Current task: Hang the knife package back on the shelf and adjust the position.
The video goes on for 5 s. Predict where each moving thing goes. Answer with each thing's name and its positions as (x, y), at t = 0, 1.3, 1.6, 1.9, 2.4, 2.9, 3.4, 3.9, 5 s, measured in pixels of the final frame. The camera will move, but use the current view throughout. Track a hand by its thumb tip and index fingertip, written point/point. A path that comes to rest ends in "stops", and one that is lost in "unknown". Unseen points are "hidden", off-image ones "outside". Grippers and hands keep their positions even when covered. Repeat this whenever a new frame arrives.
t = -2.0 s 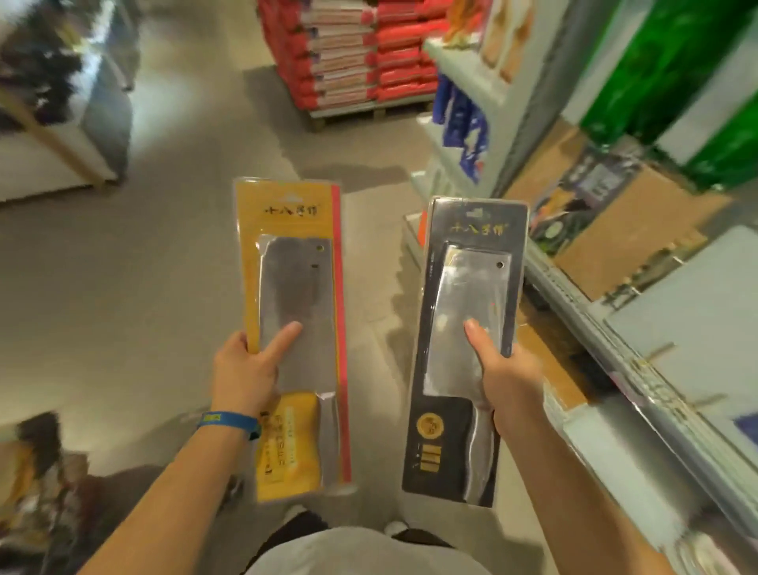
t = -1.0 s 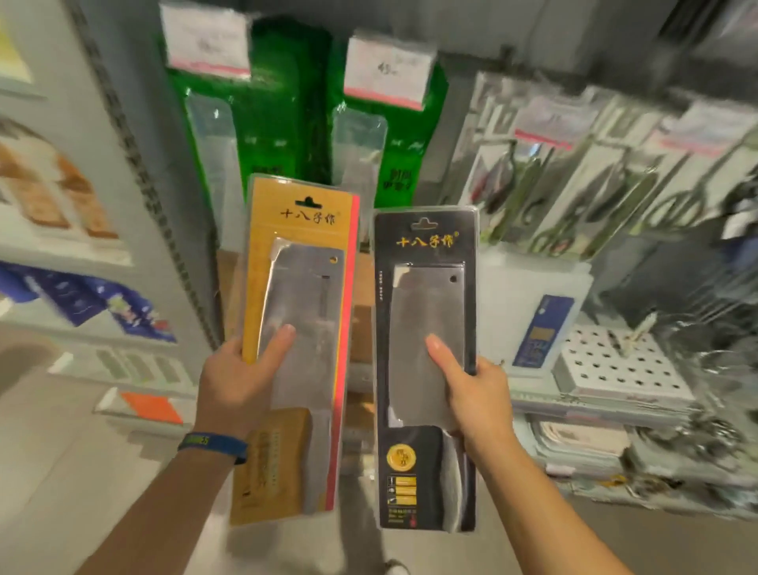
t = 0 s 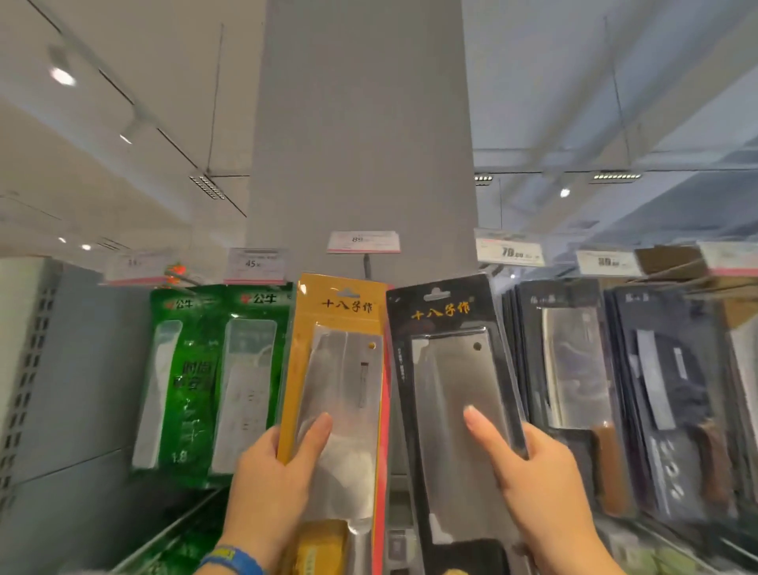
cleaver in yellow package: (338, 439) (342, 375) (339, 375) (335, 373) (343, 385) (315, 413) stops
cleaver in black package: (459, 445) (453, 360) (444, 362) (438, 368) (447, 373) (430, 382) (370, 379) (365, 378) (369, 384)
clear price tag holder marked 89: (364, 242) (364, 242) (364, 242) (364, 242) (364, 242) (364, 242) (370, 228) (368, 229) (369, 234)
left hand: (325, 418)/(319, 439) (338, 356)/(320, 393) (332, 354)/(317, 395) (326, 352)/(314, 394) (335, 353)/(325, 396) (355, 281)/(327, 229) (361, 223)/(349, 225) (360, 225)/(343, 231) (361, 231)/(347, 236)
right hand: (472, 409)/(504, 468) (450, 319)/(478, 329) (444, 324)/(471, 332) (438, 331)/(466, 338) (443, 342)/(470, 351) (431, 347)/(447, 350) (371, 346)/(393, 365) (371, 345)/(392, 368) (372, 340)/(392, 367)

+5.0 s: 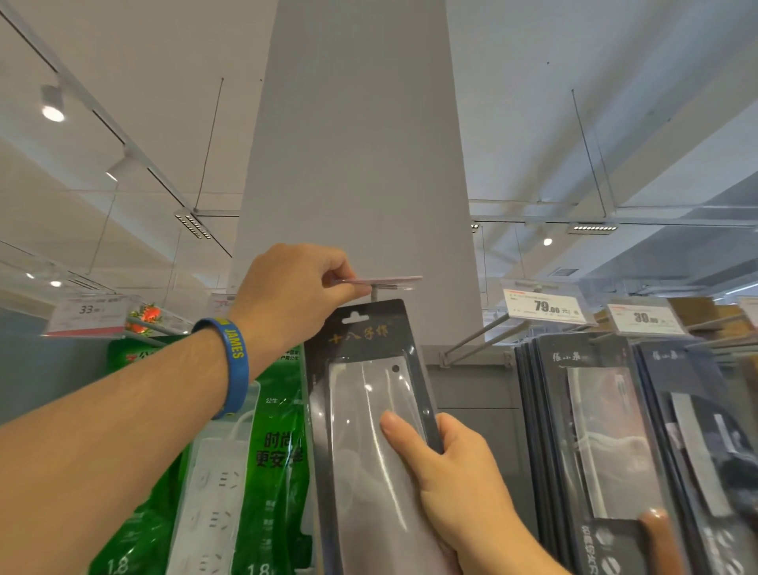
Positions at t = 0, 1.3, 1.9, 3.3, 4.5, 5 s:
cleaver in black package: (379, 474) (383, 479) (375, 501) hidden hidden hidden
clear price tag holder marked 89: (381, 282) (374, 308) (361, 316) hidden hidden hidden
left hand: (372, 278)/(353, 283) (355, 314)/(361, 296) (356, 322)/(358, 277) unknown

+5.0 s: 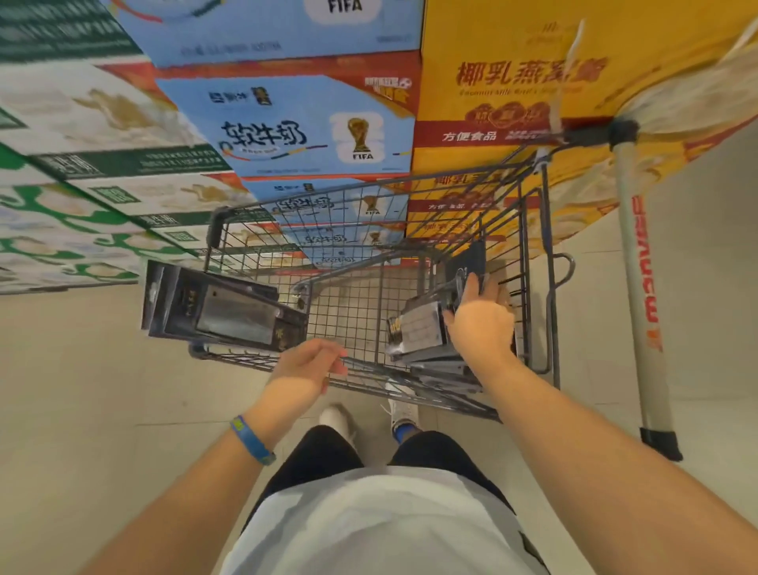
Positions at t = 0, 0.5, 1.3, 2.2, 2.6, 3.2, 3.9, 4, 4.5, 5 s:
cleaver in black package: hidden (406, 343) (308, 182) (268, 236) (375, 255) outside hidden hidden hidden hidden
cleaver in black package: (429, 322) (418, 328) (340, 205) (337, 260) (502, 362) outside hidden hidden hidden hidden
left hand: (329, 348)/(346, 354) (316, 336)/(331, 344) (328, 218)/(318, 187) (179, 212)/(208, 243) (320, 230)/(328, 267) outside unknown
right hand: (453, 309)/(477, 274) (418, 361)/(424, 360) (328, 117)/(367, 84) (339, 229)/(361, 220) (515, 358)/(511, 357) outside unknown

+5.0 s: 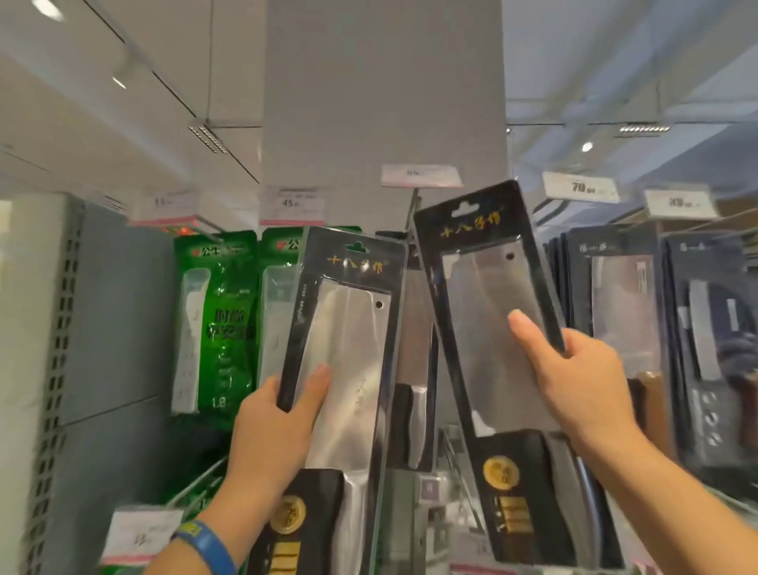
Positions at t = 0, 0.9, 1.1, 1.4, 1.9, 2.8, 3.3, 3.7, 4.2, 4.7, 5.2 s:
cleaver in black package: (338, 403) (390, 347) (386, 335) (385, 337) (403, 354) (383, 322) (383, 322) (383, 322) (383, 322) (383, 322) hidden
cleaver in black package: (509, 373) (519, 303) (517, 306) (518, 312) (498, 326) (474, 314) (428, 326) (426, 326) (446, 322) (429, 340) (408, 360)
clear price tag holder marked 89: (420, 175) (420, 175) (420, 175) (420, 175) (420, 175) (426, 157) (423, 160) (423, 160) (424, 156) (427, 163) (426, 185)
left hand: (324, 369)/(316, 382) (373, 305)/(362, 339) (373, 304)/(360, 338) (362, 299)/(354, 335) (390, 311)/(385, 348) (421, 148)/(398, 168) (416, 153)/(400, 170) (417, 150)/(405, 163) (419, 148)/(407, 159) (424, 157)/(406, 174) (405, 207)/(413, 170)
right hand: (516, 316)/(574, 368) (518, 255)/(562, 309) (521, 257)/(568, 311) (525, 262)/(567, 316) (511, 275)/(541, 328) (488, 307)/(509, 317) (437, 304)/(463, 336) (445, 296)/(480, 339) (457, 289)/(501, 333) (441, 299)/(472, 339) (418, 315)/(435, 334)

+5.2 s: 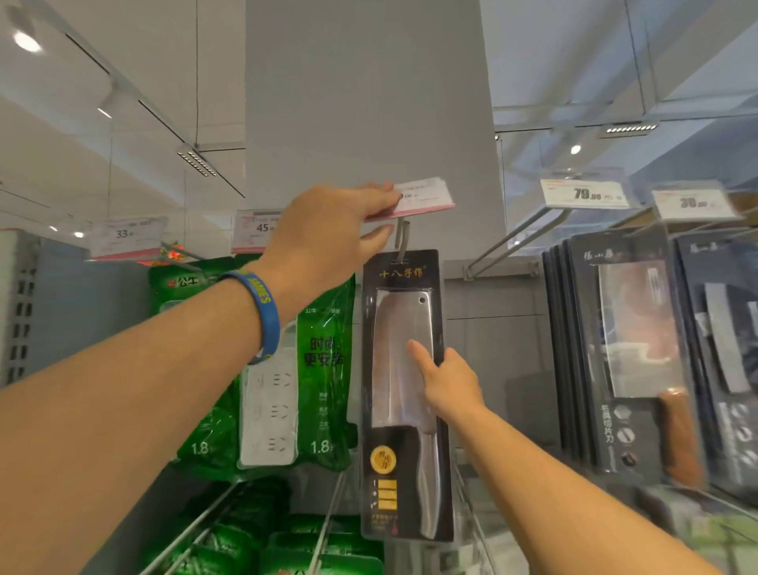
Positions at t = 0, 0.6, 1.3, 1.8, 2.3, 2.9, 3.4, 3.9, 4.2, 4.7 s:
left hand: (389, 224)/(396, 182) (367, 403)/(371, 376) outside unknown
right hand: (414, 338)/(433, 356) (441, 404)/(459, 398) unknown

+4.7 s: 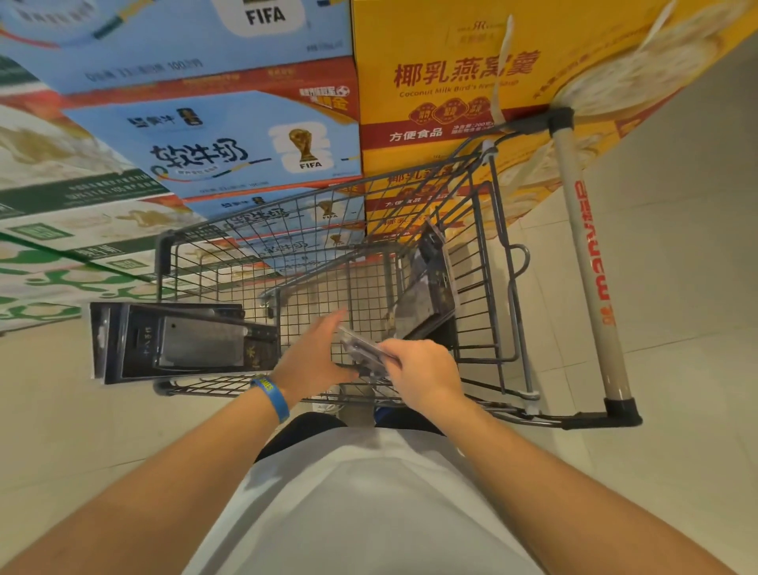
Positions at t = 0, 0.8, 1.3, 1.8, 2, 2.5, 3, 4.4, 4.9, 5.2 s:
cleaver in black package: (367, 353) (320, 308) (320, 309) (360, 265) (321, 178) (323, 241) (404, 295) hidden hidden hidden
cleaver in black package: hidden (402, 343) (393, 337) (317, 191) outside outside (585, 374) hidden hidden hidden
left hand: (356, 369)/(345, 316) (306, 338)/(299, 333) (306, 334)/(294, 336) (332, 282)/(342, 222) (281, 165)/(289, 144) (254, 141)/(287, 136) (415, 273)/(428, 279) unknown
right hand: (381, 351)/(376, 351) (438, 354)/(436, 300) (426, 336)/(418, 311) (297, 146)/(302, 135) outside (370, 132)/(343, 156) (613, 395)/(612, 376) unknown

